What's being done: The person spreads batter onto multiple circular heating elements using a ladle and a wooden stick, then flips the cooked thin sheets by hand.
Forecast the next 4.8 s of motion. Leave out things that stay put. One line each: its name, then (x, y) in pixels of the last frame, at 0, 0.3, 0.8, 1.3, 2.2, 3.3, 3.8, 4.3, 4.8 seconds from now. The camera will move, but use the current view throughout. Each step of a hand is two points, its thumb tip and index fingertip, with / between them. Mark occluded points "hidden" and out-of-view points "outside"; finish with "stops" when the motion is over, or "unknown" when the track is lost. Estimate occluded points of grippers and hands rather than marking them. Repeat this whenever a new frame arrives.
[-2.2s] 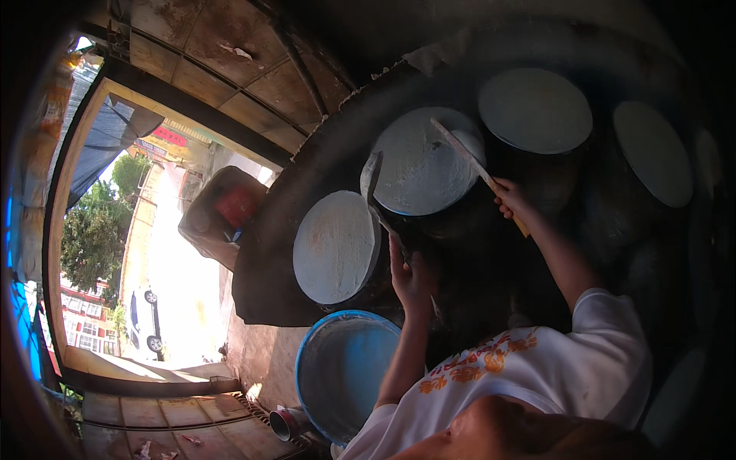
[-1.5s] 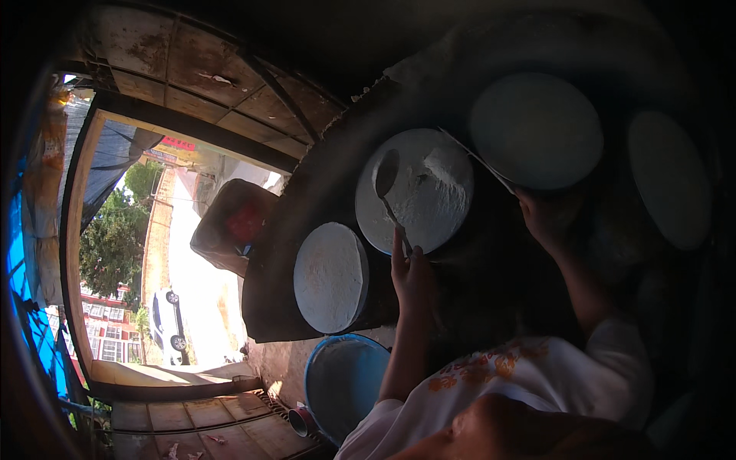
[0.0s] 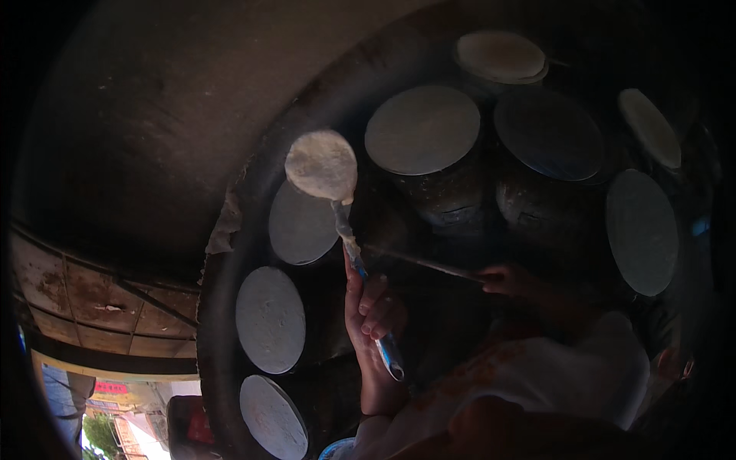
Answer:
metal ladle: (347, 239) (562, 136) (559, 124) (527, 112) (492, 127) (508, 172) (512, 181) (503, 191) (458, 130)
flat wooden spreading stick: (437, 267) (589, 176) (582, 159) (569, 136) (542, 131) (536, 135) (555, 136) (564, 188) (507, 182)
left hand: (355, 274)/(349, 247) (551, 137)/(547, 149) (567, 130)/(568, 124) (533, 117)/(531, 105) (503, 136)/(488, 123) (518, 194)/(504, 175) (522, 210)/(510, 190) (509, 212)/(498, 189) (468, 154)/(455, 129)
right hand: (486, 288)/(478, 274) (582, 214)/(584, 202) (573, 203)/(579, 188) (571, 182)/(572, 169) (569, 161)/(562, 154) (579, 154)/(570, 147) (594, 167)/(584, 154) (596, 222)/(590, 208) (503, 200)/(504, 196)

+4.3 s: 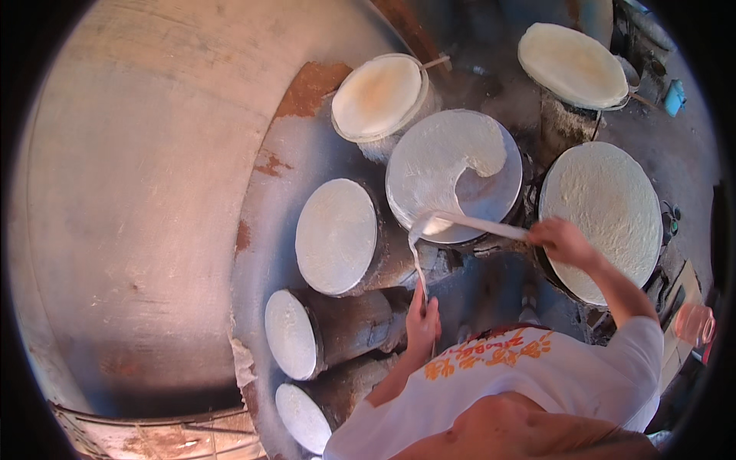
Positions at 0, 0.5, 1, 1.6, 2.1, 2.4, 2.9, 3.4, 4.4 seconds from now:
metal ladle: (421, 278) (311, 298) (201, 405) (256, 335) (374, 228) (388, 200) (391, 193) (399, 207) (482, 219)
flat wooden spreading stick: (495, 229) (435, 247) (455, 257) (491, 275) (520, 182) (478, 135) (536, 168) (485, 177) (512, 254)
left hand: (432, 299)/(417, 277) (354, 293)/(339, 265) (267, 399)/(257, 367) (296, 325)/(283, 282) (382, 248)/(364, 214) (400, 231)/(380, 200) (408, 207)/(395, 180) (413, 220)/(397, 198) (468, 212)/(470, 226)
right hand: (546, 246)/(532, 236) (437, 268)/(439, 259) (470, 282)/(474, 269) (505, 276)/(501, 267) (546, 215)/(542, 208) (520, 165)/(510, 152) (544, 212)/(540, 201) (531, 197)/(519, 188) (518, 256)/(511, 245)

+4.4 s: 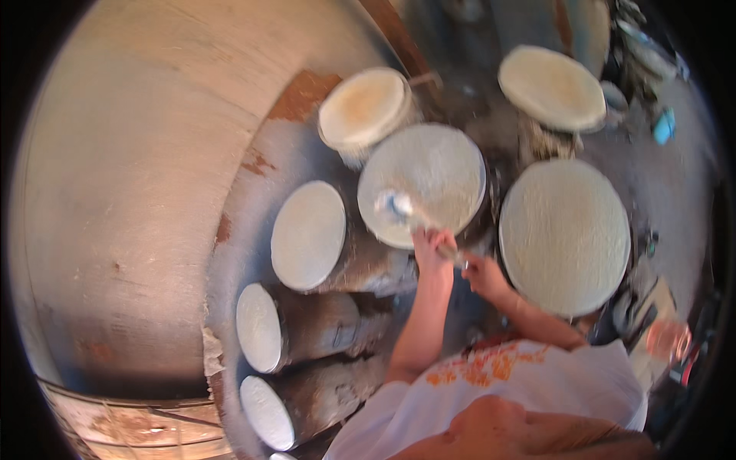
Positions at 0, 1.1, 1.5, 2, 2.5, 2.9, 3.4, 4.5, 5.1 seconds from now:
metal ladle: (423, 225) outside outside outside hidden hidden hidden hidden hidden
flat wooden spreading stick: (462, 264) (317, 450) (309, 450) (298, 429) (261, 457) (233, 412) (624, 183) (660, 254) (657, 244)
thin round sheet with browned center: hidden outside outside outside outside (283, 436) (542, 214) (562, 239) (557, 268)
left hand: (419, 223)/(420, 236) outside outside outside outside outside (496, 287)/(502, 279) (569, 171)/(566, 166) (531, 244)/(527, 237)
right hand: (468, 266)/(462, 256) (338, 433)/(325, 434) (316, 432)/(307, 436) (308, 412)/(299, 414) (282, 459)/(288, 453) (279, 419)/(277, 413) (598, 244)/(602, 241) (620, 304)/(620, 308) (601, 320)/(616, 301)

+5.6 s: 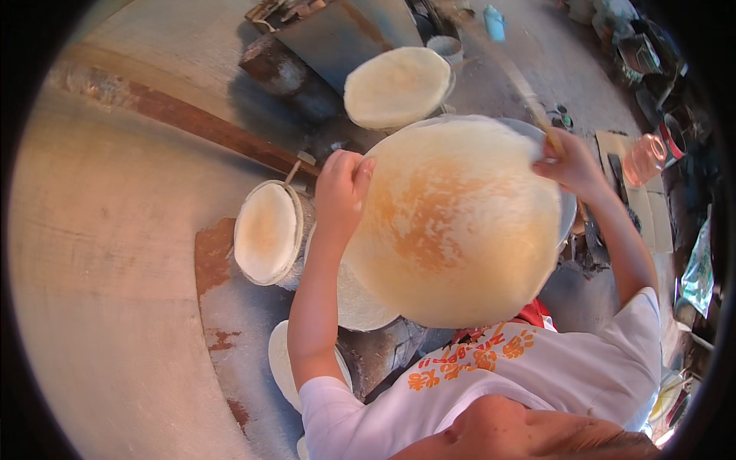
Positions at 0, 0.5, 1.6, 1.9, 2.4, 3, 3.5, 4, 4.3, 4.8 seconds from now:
metal ladle: hidden hidden outside outside (588, 440) (563, 451) hidden hidden hidden hidden
flat wooden spreading stick: (520, 83) (419, 15) (426, 432) outside outside outside outside outside outside outside
thin round sheet with browned center: (451, 221) (364, 74) hidden hidden hidden hidden hidden hidden hidden hidden
left hand: (366, 163)/(357, 168) (356, 98)/(349, 105) outside outside (589, 445)/(588, 445) (564, 453)/(564, 451) unknown
right hand: (533, 166)/(550, 158) (425, 49)/(429, 49) (464, 392)/(465, 399) outside outside (552, 457)/outside outside outside outside outside

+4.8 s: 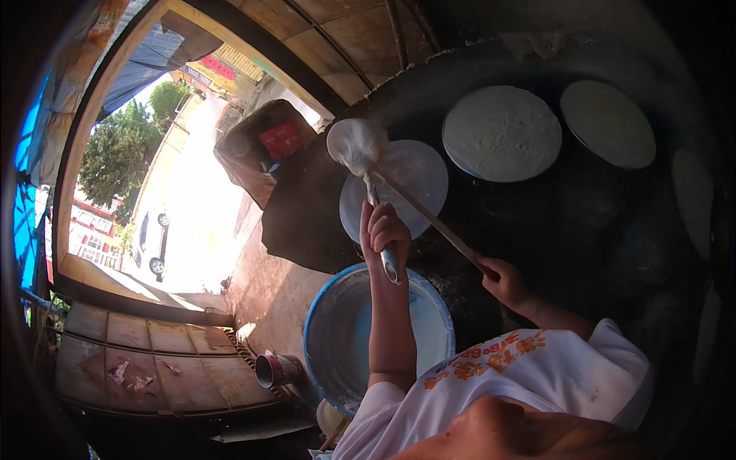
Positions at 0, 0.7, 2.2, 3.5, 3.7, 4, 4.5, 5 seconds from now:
metal ladle: (373, 198) (402, 180) (350, 231) (340, 249) (338, 250) (332, 252) (324, 246) (320, 265)
flat wooden spreading stick: (437, 224) (440, 197) (395, 180) (397, 177) (380, 199) (376, 186) (407, 207) (428, 211)
left hand: (366, 200)/(369, 223) (410, 184)/(401, 176) (348, 239)/(356, 250) (354, 261)/(346, 254) (349, 256)/(340, 251) (342, 263)/(347, 263) (330, 254)/(337, 261) (322, 271)/(335, 286)
right hand: (479, 269)/(472, 249) (456, 222)/(451, 201) (417, 193)/(409, 190) (435, 168)/(425, 168) (421, 185)/(410, 185) (421, 178)/(410, 179) (444, 180)/(431, 184) (458, 227)/(446, 219)

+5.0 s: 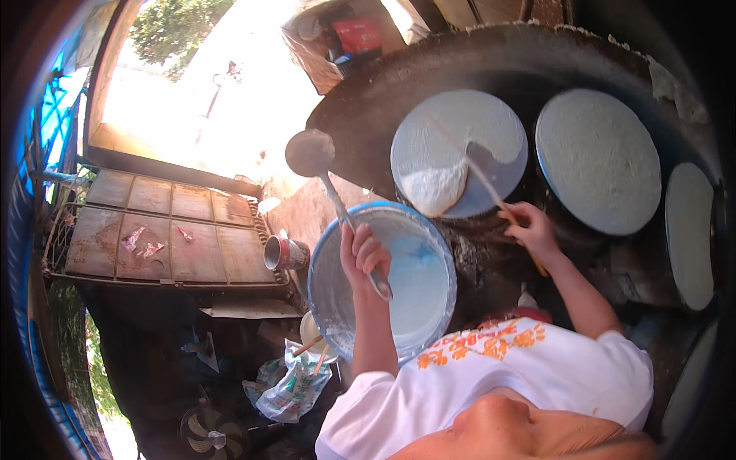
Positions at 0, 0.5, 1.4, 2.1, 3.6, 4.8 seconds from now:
metal ladle: (342, 213) (323, 256) (379, 204) (454, 161) hidden outside
flat wooden spreading stick: (489, 190) (460, 204) (497, 206) (539, 157) outside outside
left hand: (343, 220)/(350, 244) (322, 261)/(324, 284) (386, 223)/(386, 212) (448, 163)/(442, 181) unknown
right hand: (510, 224)/(502, 208) (458, 220)/(465, 211) (520, 244)/(516, 233) (547, 192)/(546, 183) outside/(523, 459) outside

